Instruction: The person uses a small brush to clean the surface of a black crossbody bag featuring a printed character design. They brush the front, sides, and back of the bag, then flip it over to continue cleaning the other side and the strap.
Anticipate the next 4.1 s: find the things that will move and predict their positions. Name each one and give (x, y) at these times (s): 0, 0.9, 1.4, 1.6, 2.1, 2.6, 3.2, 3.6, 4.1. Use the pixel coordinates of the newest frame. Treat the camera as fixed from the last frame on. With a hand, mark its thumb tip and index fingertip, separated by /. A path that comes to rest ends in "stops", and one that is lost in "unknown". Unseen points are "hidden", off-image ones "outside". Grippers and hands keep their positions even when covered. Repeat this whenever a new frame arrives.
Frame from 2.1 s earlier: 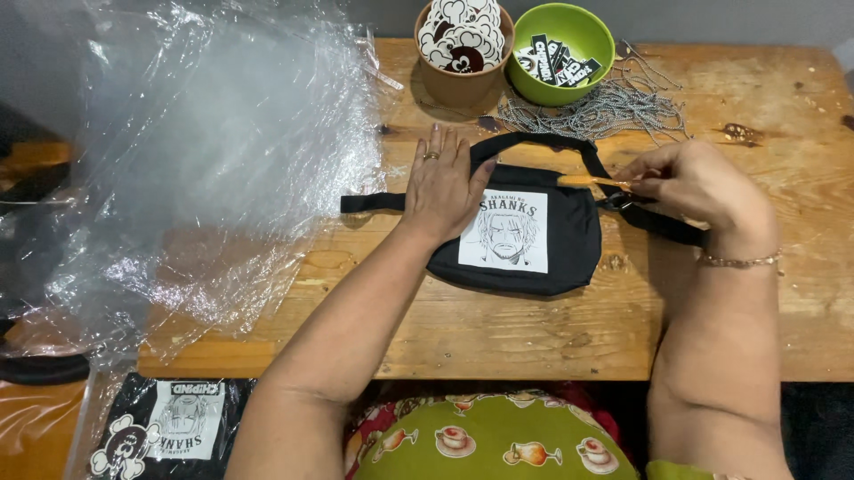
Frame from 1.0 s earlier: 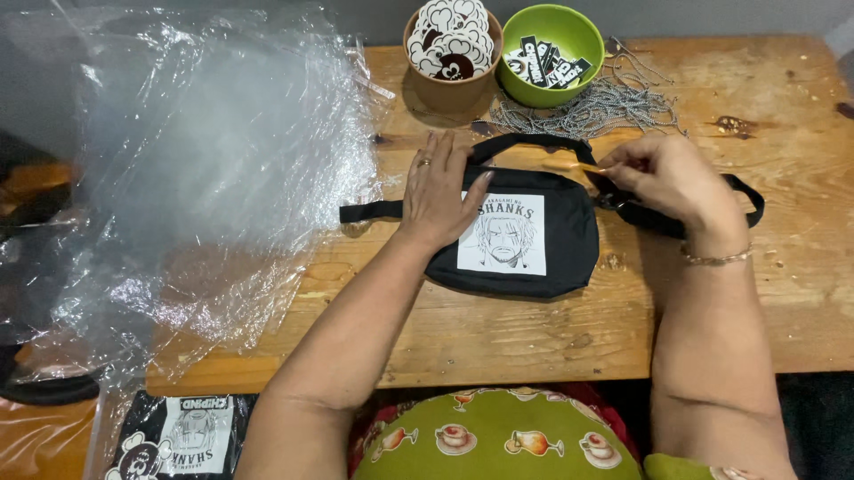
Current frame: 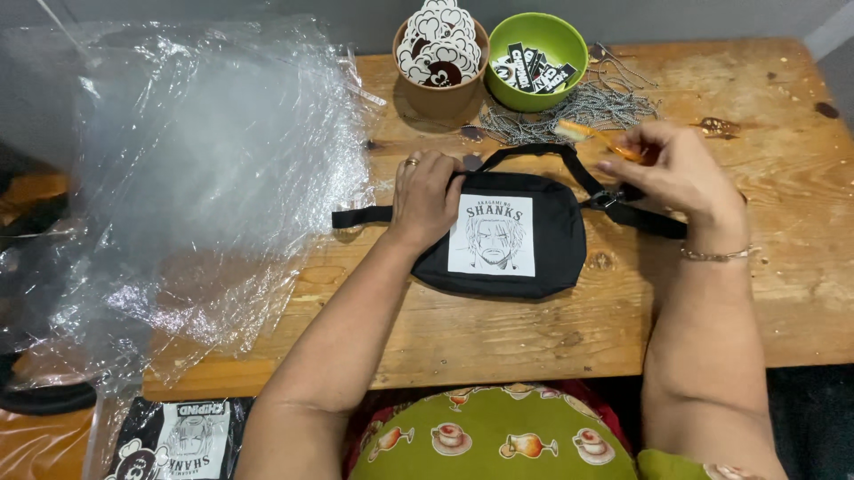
black crossbody bag with printed character patch: (499, 235) (514, 248) (513, 244) (510, 245) (509, 243) (505, 243) (495, 236) (494, 239) (484, 244)
orange toothbrush: (607, 141) (538, 162) (536, 163) (534, 168) (538, 169) (532, 173) (532, 169) (517, 175) (535, 167)
left hand: (459, 180)/(459, 174) (478, 179)/(478, 175) (472, 184)/(460, 174) (470, 185)/(462, 175) (467, 177)/(461, 173) (451, 177)/(449, 167) (441, 164)/(440, 161) (467, 179)/(459, 158) (485, 205)/(474, 171)
right hand: (604, 174)/(614, 159) (528, 187)/(529, 180) (525, 190)/(531, 182) (525, 191)/(528, 181) (527, 200)/(537, 186) (522, 194)/(527, 180) (525, 204)/(528, 183) (519, 199)/(519, 174) (544, 186)/(541, 170)

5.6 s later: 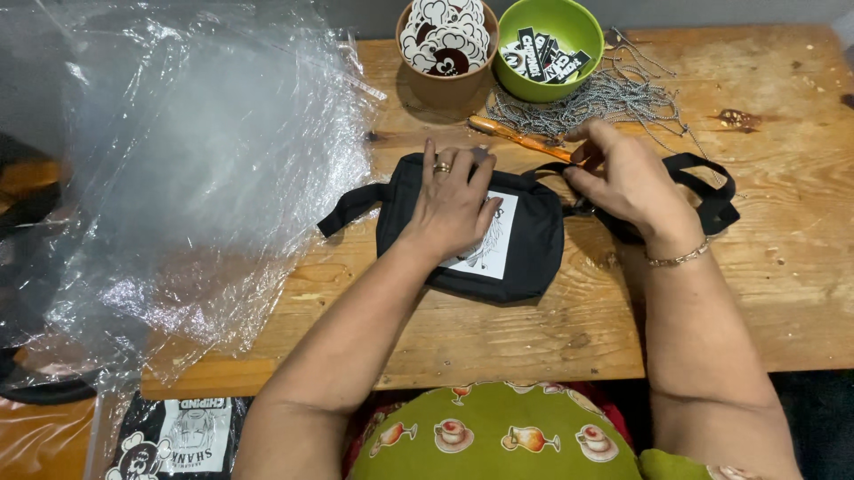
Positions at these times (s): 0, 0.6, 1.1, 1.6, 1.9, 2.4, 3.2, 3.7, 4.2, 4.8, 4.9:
black crossbody bag with printed character patch: (471, 229) (472, 232) (473, 233) (479, 238) (478, 240) (476, 239) (490, 246) (493, 246) (492, 247) (477, 249) (477, 248)
left hand: (500, 201)/(492, 159) (505, 205)/(508, 171) (483, 206)/(518, 176) (501, 215)/(525, 183) (487, 212)/(507, 196) (479, 202)/(488, 200) (510, 167)/(509, 147) (474, 156)/(476, 136) (458, 146)/(462, 119) (439, 151)/(452, 121) (443, 152)/(455, 124)
right hand: (570, 178)/(568, 144) (586, 186)/(597, 176) (621, 122)/(631, 112) (597, 114)/(584, 114) (611, 103)/(611, 123) (708, 102)/(711, 110) (543, 136)/(544, 113) (547, 169)/(539, 139) (514, 176)/(519, 153) (525, 183)/(522, 167) (522, 190)/(518, 174)

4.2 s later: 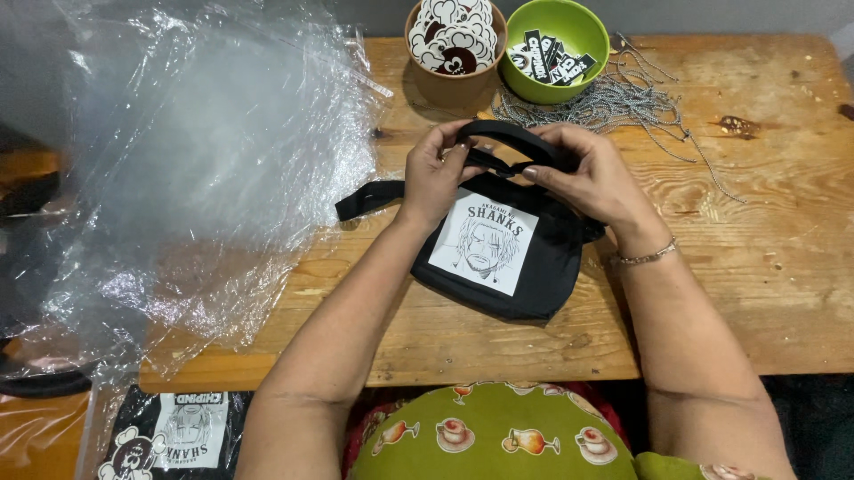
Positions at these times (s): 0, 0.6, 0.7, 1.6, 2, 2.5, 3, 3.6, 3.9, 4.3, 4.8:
black crossbody bag with printed character patch: (496, 247) (482, 248) (481, 247) (481, 255) (481, 259) (481, 262) stops
left hand: (464, 145)/(469, 118) (445, 150)/(459, 120) (449, 150)/(461, 123) (483, 203)/(478, 171) (496, 197)/(475, 182) (501, 195)/(480, 181) (502, 200)/(479, 181) (504, 198)/(481, 186) (500, 195)/(475, 187) (496, 193)/(476, 179) (488, 182)/(473, 180)
right hand: (520, 176)/(525, 153) (530, 183)/(528, 168) (528, 190)/(523, 174) (537, 186)/(536, 181) (522, 202)/(519, 197) (530, 209)/(518, 219) (517, 229)/(520, 227) (498, 227)/(498, 192) (489, 222)/(489, 198) (486, 216)/(491, 206) (487, 207)/(476, 176)

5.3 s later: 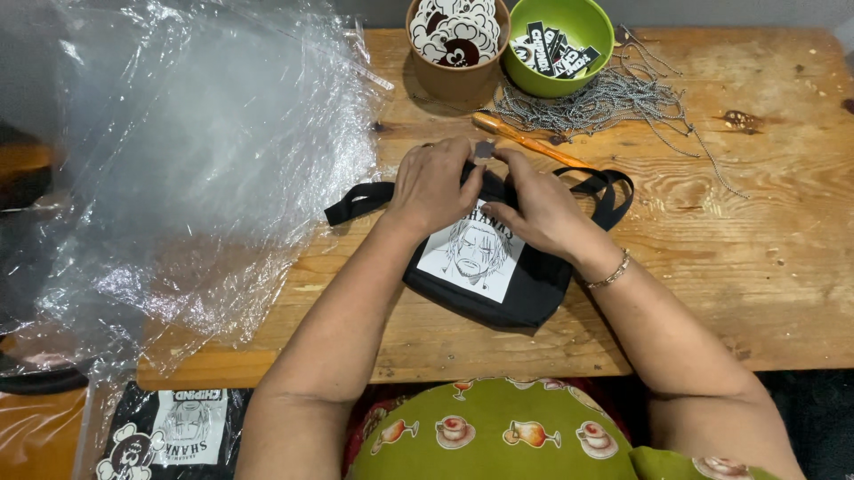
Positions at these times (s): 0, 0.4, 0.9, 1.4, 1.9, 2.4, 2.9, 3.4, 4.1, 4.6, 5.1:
left hand: (480, 170)/(466, 166) (472, 164)/(466, 152) (548, 234)/(549, 187) (548, 235)/(535, 183) (547, 238)/(539, 188) (547, 239)/(540, 184) (548, 235)/(537, 178) (548, 233)/(540, 180) (547, 230)/(537, 184) (545, 231)/(535, 183) (545, 226)/(532, 178)
right hand: (486, 212)/(494, 156) (485, 191)/(493, 159) (597, 166)/(615, 143) (617, 174)/(608, 168) (568, 200)/(556, 180) (601, 179)/(605, 162) (626, 181)/(623, 135) (617, 141)/(612, 85) (594, 176)/(633, 90) (562, 199)/(602, 236) (616, 166)/(617, 144)

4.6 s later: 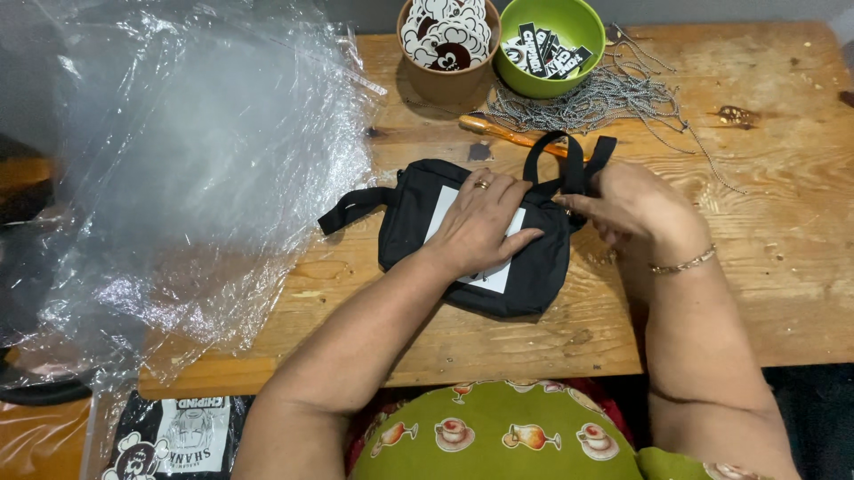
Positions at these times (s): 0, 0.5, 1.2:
left hand: (540, 232)/(529, 185) (539, 226)/(525, 179) (536, 222)/(527, 167)
right hand: (556, 200)/(597, 235) (609, 165)/(609, 143) (597, 170)/(589, 153)

